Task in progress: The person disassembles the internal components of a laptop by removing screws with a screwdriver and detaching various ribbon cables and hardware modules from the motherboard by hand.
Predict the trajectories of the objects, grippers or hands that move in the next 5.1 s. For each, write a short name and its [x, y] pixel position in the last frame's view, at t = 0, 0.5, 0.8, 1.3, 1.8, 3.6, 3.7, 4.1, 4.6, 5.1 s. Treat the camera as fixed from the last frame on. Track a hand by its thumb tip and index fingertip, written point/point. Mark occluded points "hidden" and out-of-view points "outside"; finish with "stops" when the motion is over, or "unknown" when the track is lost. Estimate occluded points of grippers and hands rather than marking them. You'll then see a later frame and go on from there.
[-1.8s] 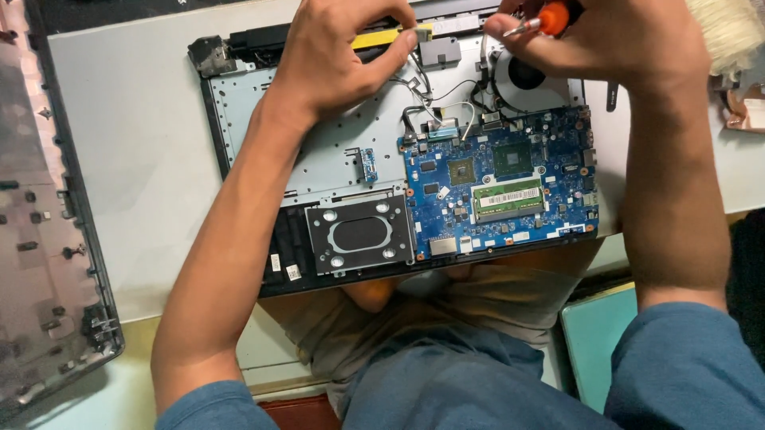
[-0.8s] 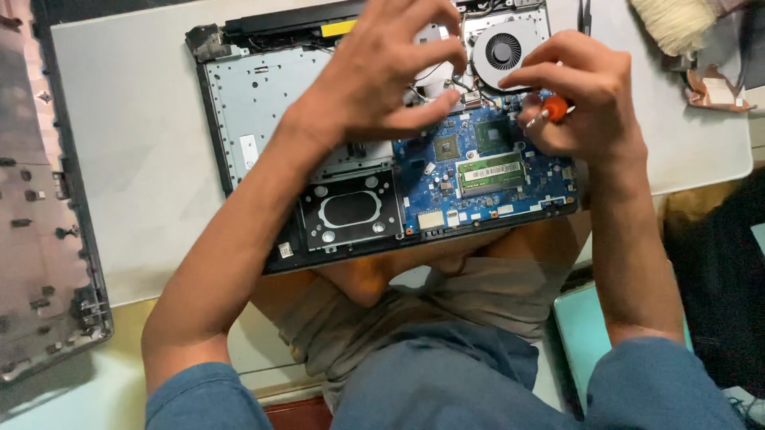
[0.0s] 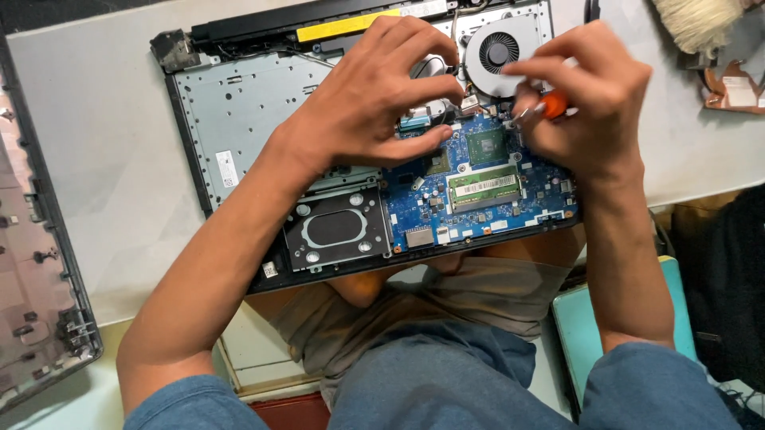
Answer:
open laptop chassis with blue motherboard: [377, 142] [379, 128] [385, 119] [389, 179] [398, 173] [374, 102] stops
orange and black screwdriver: [553, 105] [602, 63] [594, 68] [564, 238] [463, 80] [438, 80] [430, 87] [413, 94] stops
left hand: [450, 129]/[451, 99] outside/[310, 0] [344, 14]/outside [295, 130]/[253, 119] [345, 241]/[307, 270] [283, 87]/[278, 80] unknown
right hand: [524, 84]/[508, 70] [568, 30]/[555, 37] [558, 45]/[547, 51] [512, 218]/[532, 185] [416, 117]/[421, 26] [421, 87]/[414, 40] [414, 107]/[402, 68] [330, 146]/[342, 145] [342, 144]/[347, 147] [340, 140]/[357, 148]

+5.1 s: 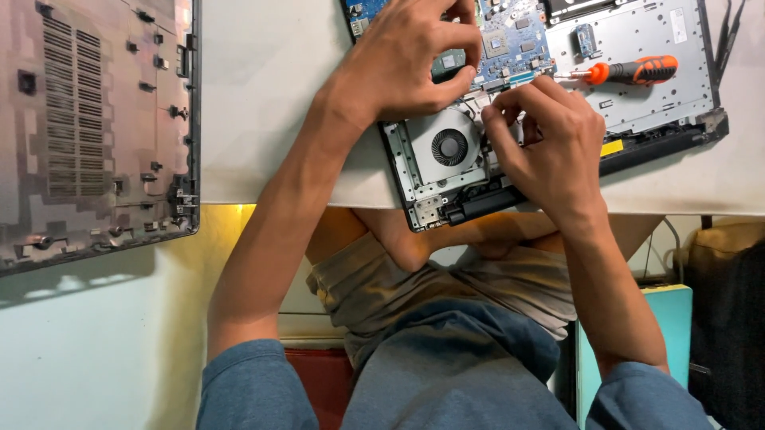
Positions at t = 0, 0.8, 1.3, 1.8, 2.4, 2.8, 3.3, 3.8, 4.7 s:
left hand: [469, 66]/[463, 69] [465, 94]/[457, 100] [462, 90]/[457, 98] [459, 84]/[456, 97] [458, 82]/[455, 97] [456, 85]/[454, 98] [454, 84]/[454, 97] [459, 87]/[460, 93] [454, 87]/[463, 91]

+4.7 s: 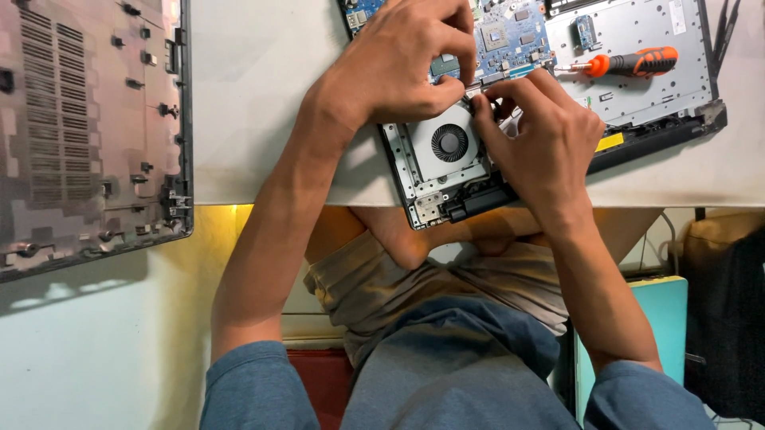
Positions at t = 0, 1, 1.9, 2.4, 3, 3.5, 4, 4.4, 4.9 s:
left hand: [452, 79]/[460, 83] [459, 78]/[465, 85] [478, 93]/[458, 95] [471, 97]/[479, 96] [431, 62]/[440, 61] [418, 38]/[412, 50] [449, 82]/[429, 88] [442, 74]/[439, 75] [453, 92]/[460, 87]
right hand: [476, 90]/[488, 101] [482, 88]/[494, 98] [482, 90]/[495, 97] [548, 81]/[568, 54] [540, 95]/[538, 75] [506, 94]/[512, 81] [501, 86]/[512, 77] [510, 92]/[522, 74] [504, 105]/[507, 87]

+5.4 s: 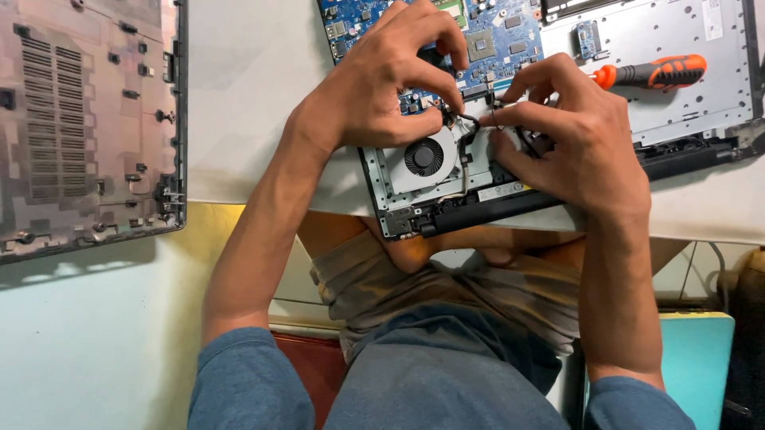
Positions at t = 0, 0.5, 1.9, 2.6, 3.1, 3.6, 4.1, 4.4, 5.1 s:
left hand: [440, 106]/[451, 115] [435, 93]/[450, 103] [469, 120]/[471, 121] [464, 113]/[460, 123] [446, 88]/[449, 105] [453, 104]/[427, 112] [402, 44]/[446, 40] [452, 60]/[468, 59] [529, 13]/[535, 5]
right hand: [497, 127]/[484, 123] [519, 165]/[503, 142] [530, 107]/[501, 97] [504, 140]/[478, 120] [490, 140]/[475, 121] [543, 88]/[533, 66] [545, 81]/[546, 62] [552, 67]/[566, 72] [556, 74]/[563, 82]

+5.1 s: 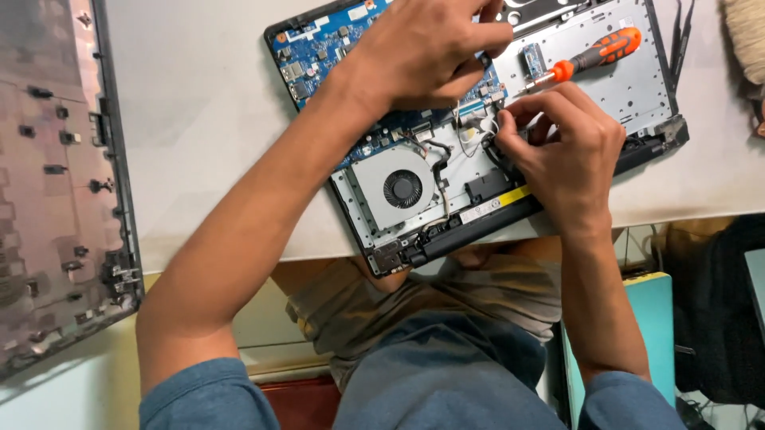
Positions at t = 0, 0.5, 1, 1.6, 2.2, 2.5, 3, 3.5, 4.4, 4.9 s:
left hand: [471, 53]/[476, 47] [486, 87]/[499, 96] [488, 101]/[473, 88] [486, 82]/[481, 87] [496, 90]/[481, 89] [488, 79]/[495, 75] [488, 84]/[492, 82] [512, 92]/[480, 93] [473, 69]/[489, 66] [478, 64]/[488, 75]
right hand: [504, 107]/[512, 115] [502, 102]/[512, 111] [494, 95]/[506, 108] [501, 97]/[514, 99] [509, 93]/[519, 101] [509, 94]/[516, 100] [513, 101]/[515, 98] [512, 97]/[515, 101] [508, 93]/[515, 98] [509, 82]/[518, 92]

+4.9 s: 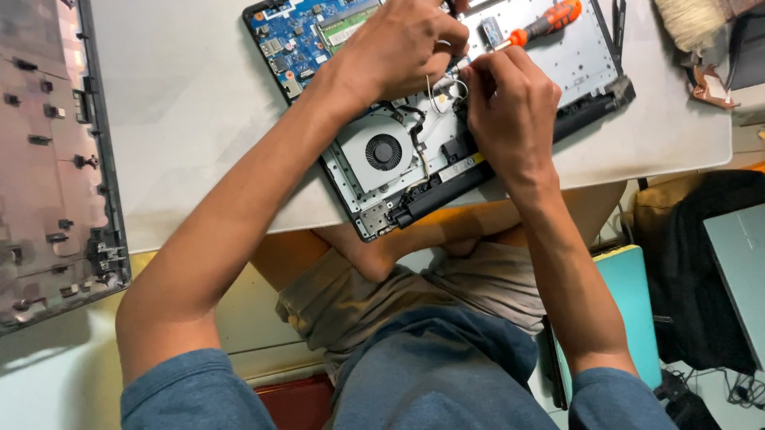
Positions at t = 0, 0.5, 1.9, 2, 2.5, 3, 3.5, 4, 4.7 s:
left hand: [439, 52]/[449, 62] [451, 45]/[456, 53] [442, 47]/[449, 47] [442, 46]/[447, 47] [444, 48]/[446, 48] [446, 48]/[449, 48] [441, 50]/[450, 49] [446, 52]/[454, 53] [434, 57]/[445, 42]
right hand: [467, 64]/[476, 72] [473, 74]/[477, 76] [460, 77]/[463, 76] [457, 80]/[462, 81] [456, 79]/[459, 82] [459, 77]/[464, 84] [455, 73]/[464, 79] [497, 62]/[498, 47] [454, 80]/[453, 75]

